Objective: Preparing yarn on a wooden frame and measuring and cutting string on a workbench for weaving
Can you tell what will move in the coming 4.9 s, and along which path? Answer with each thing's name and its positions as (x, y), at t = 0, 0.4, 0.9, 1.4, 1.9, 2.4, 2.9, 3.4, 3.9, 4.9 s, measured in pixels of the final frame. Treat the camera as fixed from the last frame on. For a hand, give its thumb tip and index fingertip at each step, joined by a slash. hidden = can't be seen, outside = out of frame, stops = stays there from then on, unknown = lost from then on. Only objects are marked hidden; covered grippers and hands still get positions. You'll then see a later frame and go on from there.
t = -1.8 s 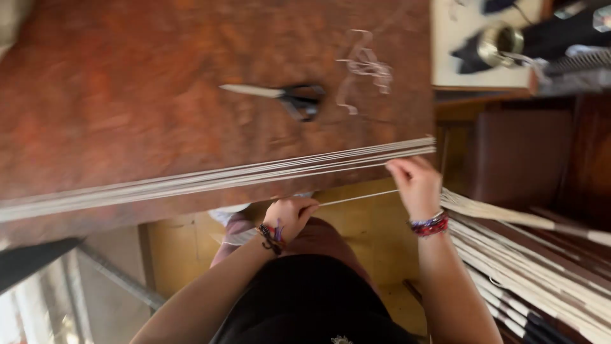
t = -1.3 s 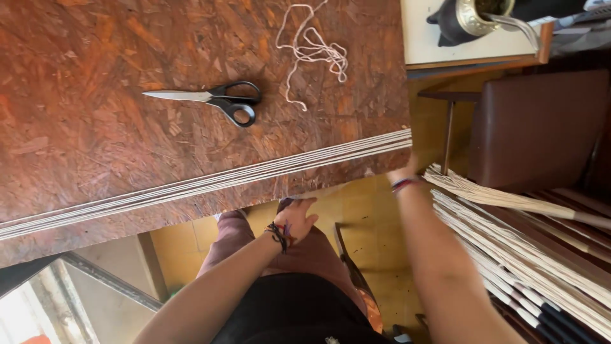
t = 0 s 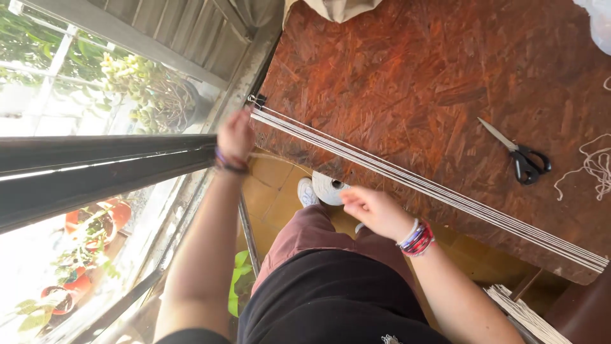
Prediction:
white string: (291, 163) (416, 190) (568, 288) (459, 250) (406, 216) (289, 161) (302, 153) (515, 265) (517, 273) (313, 172)
left hand: (252, 123)/(255, 115) (426, 232)/(424, 234) (524, 271)/(517, 267) (466, 257)/(462, 247) (392, 214)/(389, 220) (237, 123)/(243, 118) (318, 181)/(318, 186) (482, 253)/(475, 252) (493, 273)/(491, 265) (284, 160)/(282, 167)
right hand: (346, 204)/(339, 191) (430, 203)/(413, 189) outside (491, 252)/(488, 248) (391, 252)/(393, 246) (356, 217)/(350, 209) (343, 172)/(335, 164) (541, 244)/(544, 243) (564, 272)/(567, 274) (356, 226)/(354, 214)

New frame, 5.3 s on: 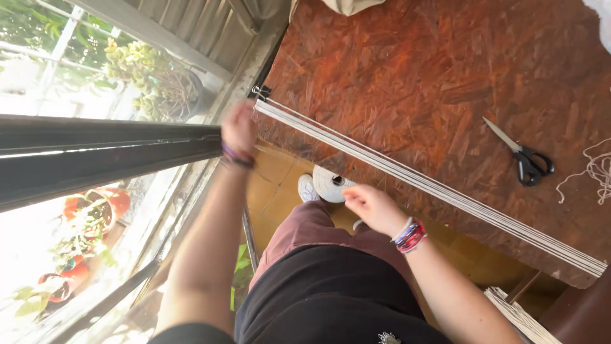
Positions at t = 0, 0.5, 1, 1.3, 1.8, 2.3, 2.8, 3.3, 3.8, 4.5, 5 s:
white string: (296, 159) (428, 202) (548, 290) (499, 277) (437, 234) (265, 177) (330, 164) (529, 279) (497, 262) (393, 212) (280, 177)
left hand: (255, 114)/(257, 107) (444, 239)/(444, 236) (506, 276)/(502, 272) (470, 268)/(465, 264) (420, 231)/(414, 234) (250, 138)/(254, 136) (352, 202)/(350, 190) (491, 263)/(490, 261) (476, 268)/(477, 256) (354, 201)/(359, 207) (245, 115)/(255, 119)
right hand: (347, 201)/(343, 191) (453, 216)/(444, 206) (602, 275)/(603, 275) (541, 265)/(540, 266) (393, 238)/(389, 239) (343, 218)/(338, 202) (374, 185)/(360, 177) (559, 268)/(560, 266) (525, 266)/(529, 262) (353, 237)/(350, 226) (355, 209)/(351, 199)

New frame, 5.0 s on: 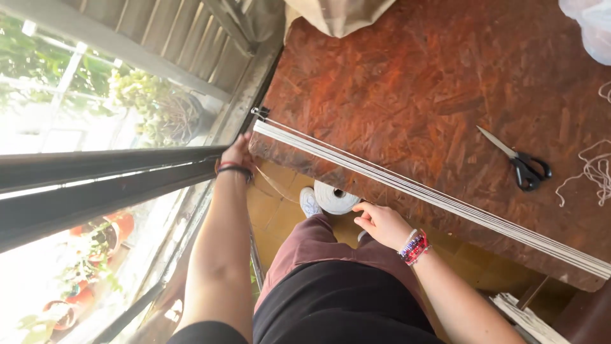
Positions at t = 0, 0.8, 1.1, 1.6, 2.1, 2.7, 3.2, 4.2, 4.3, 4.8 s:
white string: (282, 192) (498, 271) (547, 303) (487, 259) (397, 232) (275, 203) (380, 204) (462, 249) (455, 253) (361, 210)
left hand: (244, 133)/(254, 137) (488, 276)/(482, 271) (501, 288)/(491, 285) (460, 270)/(458, 255) (391, 224)/(392, 230) (243, 132)/(247, 132) (441, 254)/(431, 259) (453, 260)/(452, 248) (445, 254)/(442, 241) (355, 203)/(354, 206)
right hand: (357, 221)/(352, 211) (510, 252)/(499, 246) outside/(604, 296) (533, 266)/(528, 266) (370, 250)/(374, 244) (339, 234)/(332, 219) (416, 216)/(403, 210) (509, 262)/(505, 264) (468, 256)/(463, 256) (365, 245)/(367, 234)

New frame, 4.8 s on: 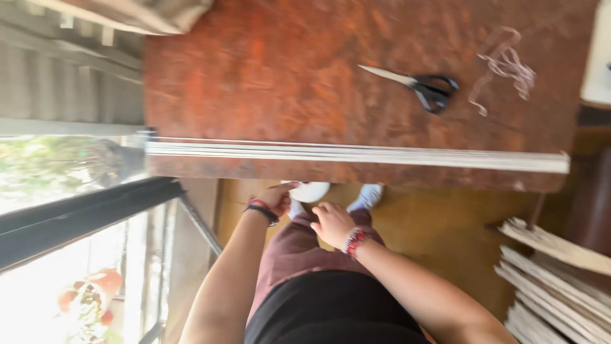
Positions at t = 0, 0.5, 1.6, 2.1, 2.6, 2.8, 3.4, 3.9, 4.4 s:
white string: (301, 189) (200, 175) (506, 199) (413, 192) (288, 182) (221, 202) (211, 177) (302, 195) (333, 204)
left hand: (295, 185)/(295, 188) (147, 157)/(152, 153) (457, 205)/(453, 204) (405, 206)/(403, 197) (266, 180)/(267, 185) (193, 169)/(200, 167) (244, 191)/(249, 189) (291, 205)/(295, 209) (309, 210)/(309, 213)
right hand: (313, 222)/(313, 211) (285, 220)/(283, 209) (556, 173)/(562, 172) (430, 198)/(427, 198) (314, 213)/(314, 199) (295, 213)/(290, 206) (238, 179)/(235, 175) (304, 173)/(294, 172) (344, 185)/(341, 182)

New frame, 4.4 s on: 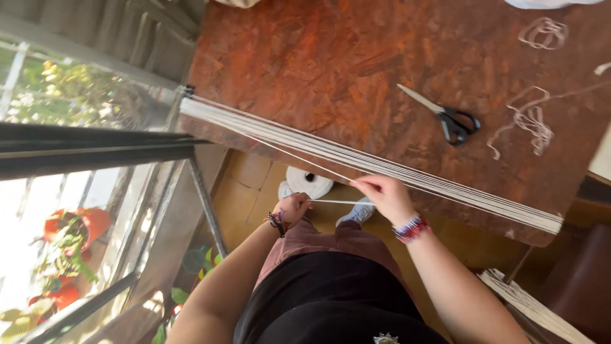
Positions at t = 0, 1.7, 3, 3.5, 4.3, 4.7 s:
white string: (339, 202) (265, 166) (286, 153) (491, 248) (390, 210) (249, 162)
left hand: (312, 202)/(311, 205) (252, 150)/(253, 153) (342, 191)/(342, 187) (446, 235)/(446, 233) (380, 204)/(375, 210) (231, 152)/(237, 153)
right hand: (357, 185)/(355, 182) (297, 201)/(297, 188) (310, 160)/(303, 159) (541, 221)/(547, 223) (360, 219)/(361, 224) (302, 210)/(303, 200)

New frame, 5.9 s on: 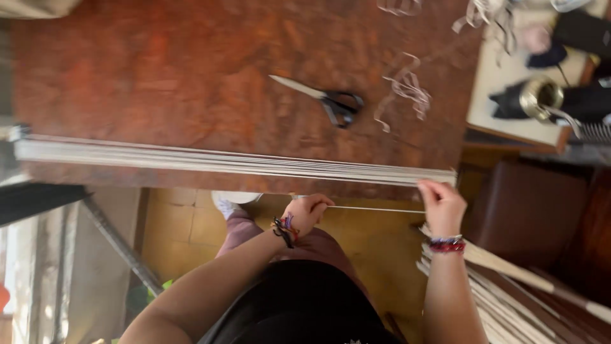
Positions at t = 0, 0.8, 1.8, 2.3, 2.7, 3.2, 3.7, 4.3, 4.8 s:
white string: (377, 209) (305, 204) (94, 177) (223, 178) (403, 214) (348, 205) (245, 197) (85, 212) (175, 180)
left hand: (327, 206)/(333, 203) (319, 205)/(308, 202) (39, 142)/(43, 138) (270, 205)/(270, 208) (361, 218)/(364, 217) (333, 212)/(327, 207) (238, 206)/(238, 202) (28, 153)/(27, 140) (249, 203)/(249, 206)
right hand: (414, 183)/(417, 182) (318, 203)/(314, 205) (149, 204)/(143, 202) (243, 191)/(235, 178) (445, 178)/(447, 179) (374, 205)/(372, 208) (251, 212)/(251, 209) (148, 220)/(148, 218) (187, 187)/(184, 182)

